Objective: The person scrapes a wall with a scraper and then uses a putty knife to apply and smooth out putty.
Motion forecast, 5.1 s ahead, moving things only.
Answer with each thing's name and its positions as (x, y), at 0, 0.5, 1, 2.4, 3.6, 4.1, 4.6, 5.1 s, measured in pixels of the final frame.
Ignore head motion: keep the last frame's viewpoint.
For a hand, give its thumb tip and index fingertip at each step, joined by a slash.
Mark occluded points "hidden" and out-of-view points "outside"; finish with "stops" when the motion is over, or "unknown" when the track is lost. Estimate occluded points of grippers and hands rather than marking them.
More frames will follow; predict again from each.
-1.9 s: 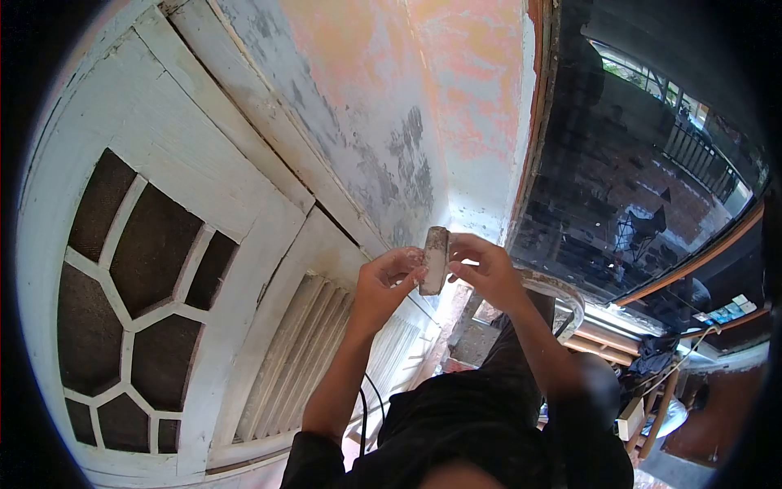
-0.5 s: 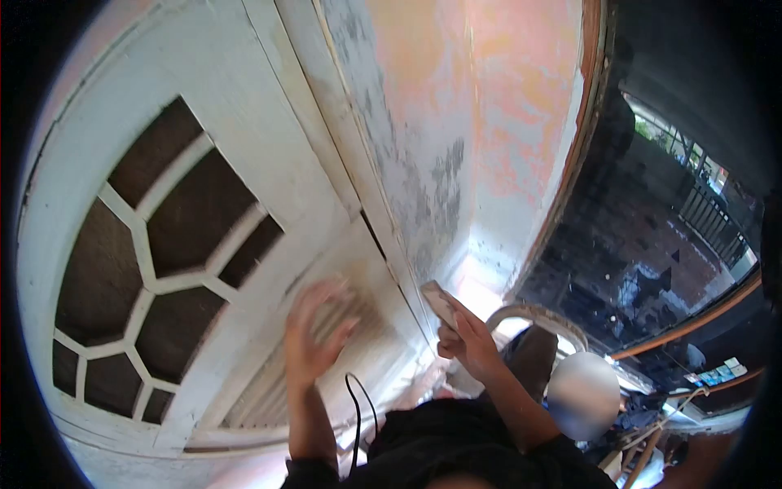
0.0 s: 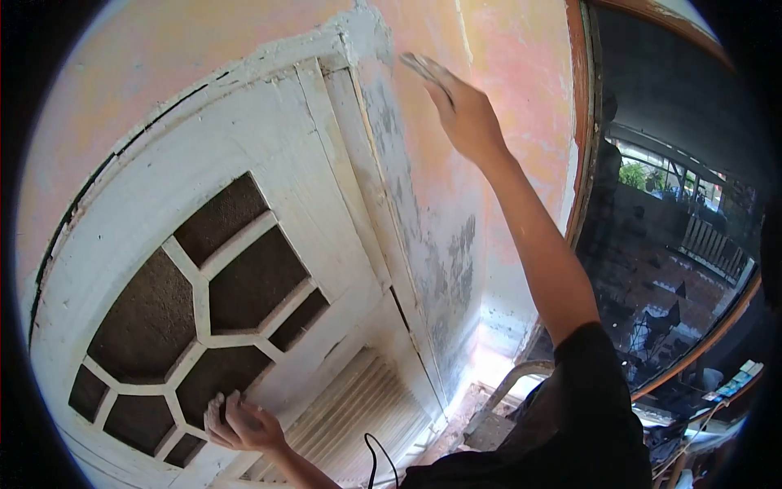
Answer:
folded piece of worn sandpaper: (425, 72) (402, 92) (391, 91) (393, 60) (372, 67) (376, 98) (395, 65) (387, 78)
left hand: (241, 402)/(227, 397) (240, 409)/(234, 404) (242, 410)/(234, 406) (243, 405)/(233, 403) (244, 407)/(236, 405) stops
right hand: (431, 86)/(425, 62) (413, 105)/(409, 95) (403, 105)/(397, 92) (405, 72)/(394, 62) (377, 81)/(372, 70) (381, 107)/(378, 101) (399, 87)/(398, 82) (394, 90)/(386, 80)

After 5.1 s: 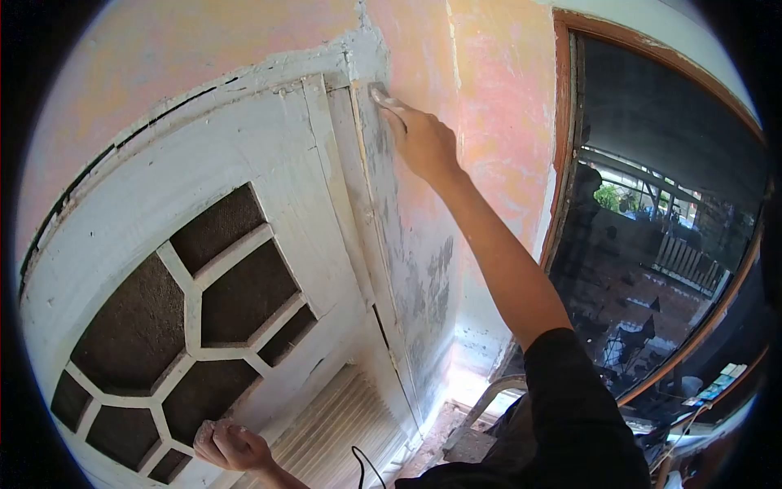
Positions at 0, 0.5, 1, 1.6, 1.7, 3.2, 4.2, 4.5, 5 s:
folded piece of worn sandpaper: (385, 100) (389, 91) (406, 78) (391, 85) (404, 95) (528, 296) (393, 89) (397, 62) (371, 97)
right hand: (391, 113)/(383, 102) (403, 97)/(396, 87) (409, 100)/(406, 90) (397, 112)/(392, 104) (409, 107)/(404, 99) (530, 301)/(525, 292) (397, 97)/(394, 90) (399, 85)/(390, 73) (381, 117)/(382, 107)

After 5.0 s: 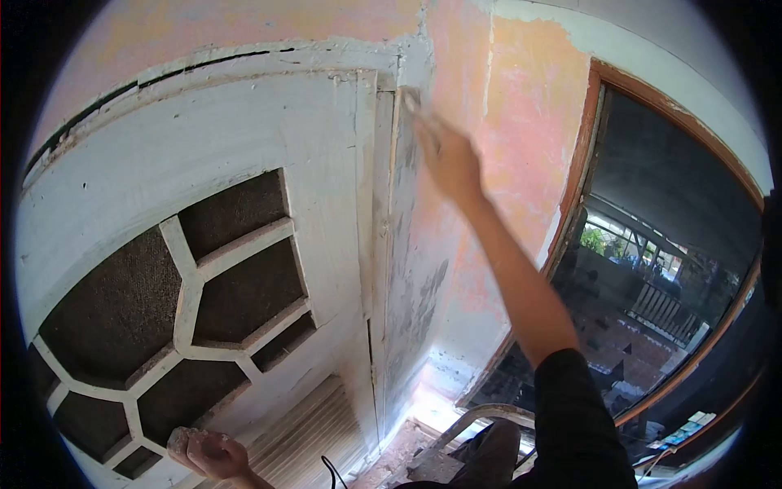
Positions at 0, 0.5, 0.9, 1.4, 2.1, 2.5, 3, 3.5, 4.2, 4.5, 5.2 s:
folded piece of worn sandpaper: (415, 109) (417, 102) (413, 121) (455, 103) (427, 189) (447, 138) (449, 132) (410, 177) (428, 301) (428, 151) (417, 253)
left hand: (209, 435)/(198, 432) (211, 436)/(196, 432) (208, 430)/(190, 424) (216, 433)/(194, 431) (222, 429)/(197, 426) (220, 428)/(195, 427) (225, 428)/(201, 426) (217, 424)/(198, 425) (214, 430)/(198, 428) stops
right hand: (422, 131)/(423, 121) (419, 125)/(417, 110) (414, 136)/(410, 125) (461, 116)/(451, 101) (425, 205)/(424, 188) (451, 156)/(448, 134) (444, 160)/(441, 145) (411, 196)/(413, 173) (430, 308)/(422, 297) (430, 167)/(434, 155) (413, 269)/(416, 252)

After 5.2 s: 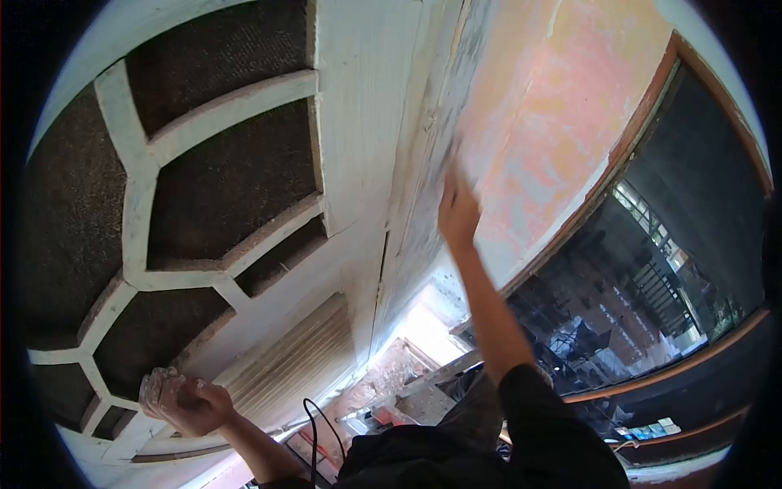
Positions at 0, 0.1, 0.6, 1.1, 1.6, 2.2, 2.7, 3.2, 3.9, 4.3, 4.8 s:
folded piece of worn sandpaper: (456, 161) (433, 249) (432, 255) (436, 246) (489, 249) (530, 87) (502, 17) (443, 195) (468, 112) (482, 166) (441, 178)
left hand: (189, 383)/(175, 380) (189, 383)/(174, 379) (191, 379)/(173, 372) (190, 380)/(169, 371) (188, 382)/(176, 380) (184, 390)/(181, 387) (189, 390)/(182, 385) (190, 389)/(178, 381) (187, 393)/(177, 378) (187, 404)/(180, 379) (188, 407)/(180, 380)
right hand: (449, 179)/(454, 160) (435, 258)/(429, 238) (434, 264)/(429, 248) (439, 252)/(441, 239) (505, 257)/(493, 249) (539, 90)/(551, 117) (492, 20)/(492, 30) (443, 201)/(444, 203) (462, 121)/(455, 127) (495, 172)/(492, 179) (438, 183)/(438, 195)

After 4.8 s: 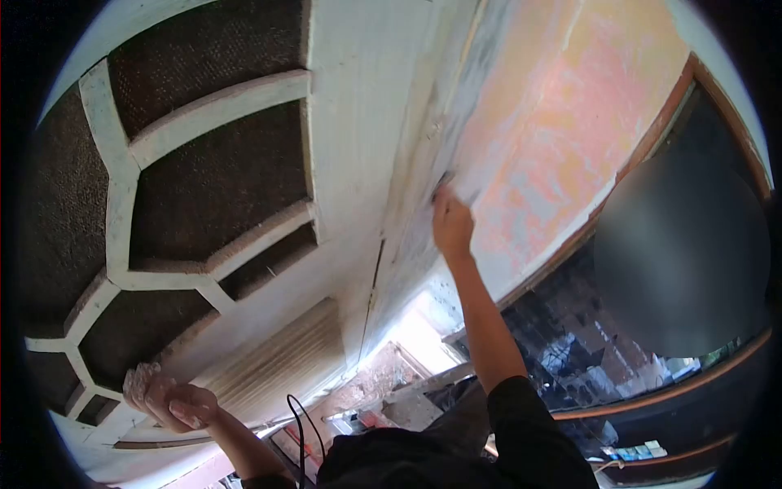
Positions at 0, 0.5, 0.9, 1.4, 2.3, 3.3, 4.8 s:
folded piece of worn sandpaper: (444, 187) (499, 112) (452, 255) (448, 196) (507, 249) (450, 331) (456, 319)
left hand: (169, 403)/(163, 375) (169, 402)/(165, 377) (177, 400)/(161, 369) (167, 382)/(163, 367) (171, 385)/(165, 370) (204, 344)/(189, 332) (448, 357)/(447, 323)
right hand: (440, 192)/(439, 204) (523, 125)/(514, 129) (463, 247)/(465, 255) (445, 201)/(446, 203) (529, 242)/(516, 260) (452, 326)/(457, 321) (455, 319)/(459, 313)

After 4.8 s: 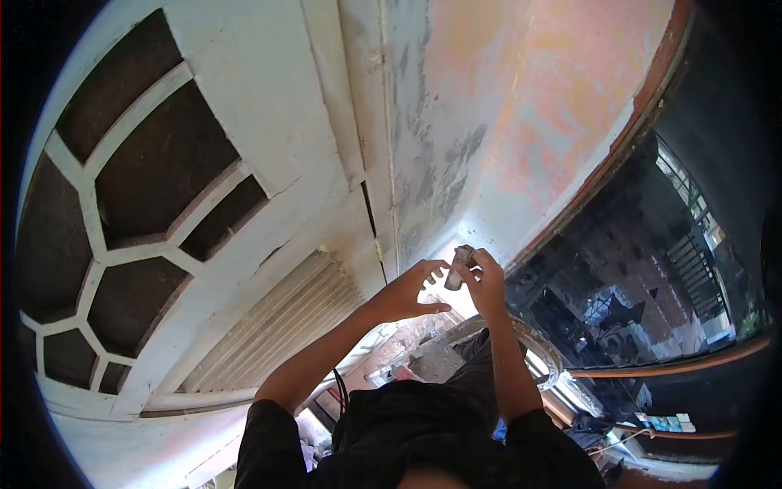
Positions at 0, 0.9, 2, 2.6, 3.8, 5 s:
folded piece of worn sandpaper: (459, 267) (463, 272) (457, 300) (463, 306) (452, 309) (468, 289)
left hand: (448, 308)/(446, 270) (450, 282)/(449, 275) (446, 293)/(450, 273) (454, 305)/(456, 270) (447, 308)/(457, 266) (413, 286)/(422, 265)
right hand: (457, 266)/(463, 260) (473, 272)/(475, 261) (480, 297)/(469, 284) (475, 307)/(469, 293) (458, 320)/(459, 307) (474, 292)/(476, 286)

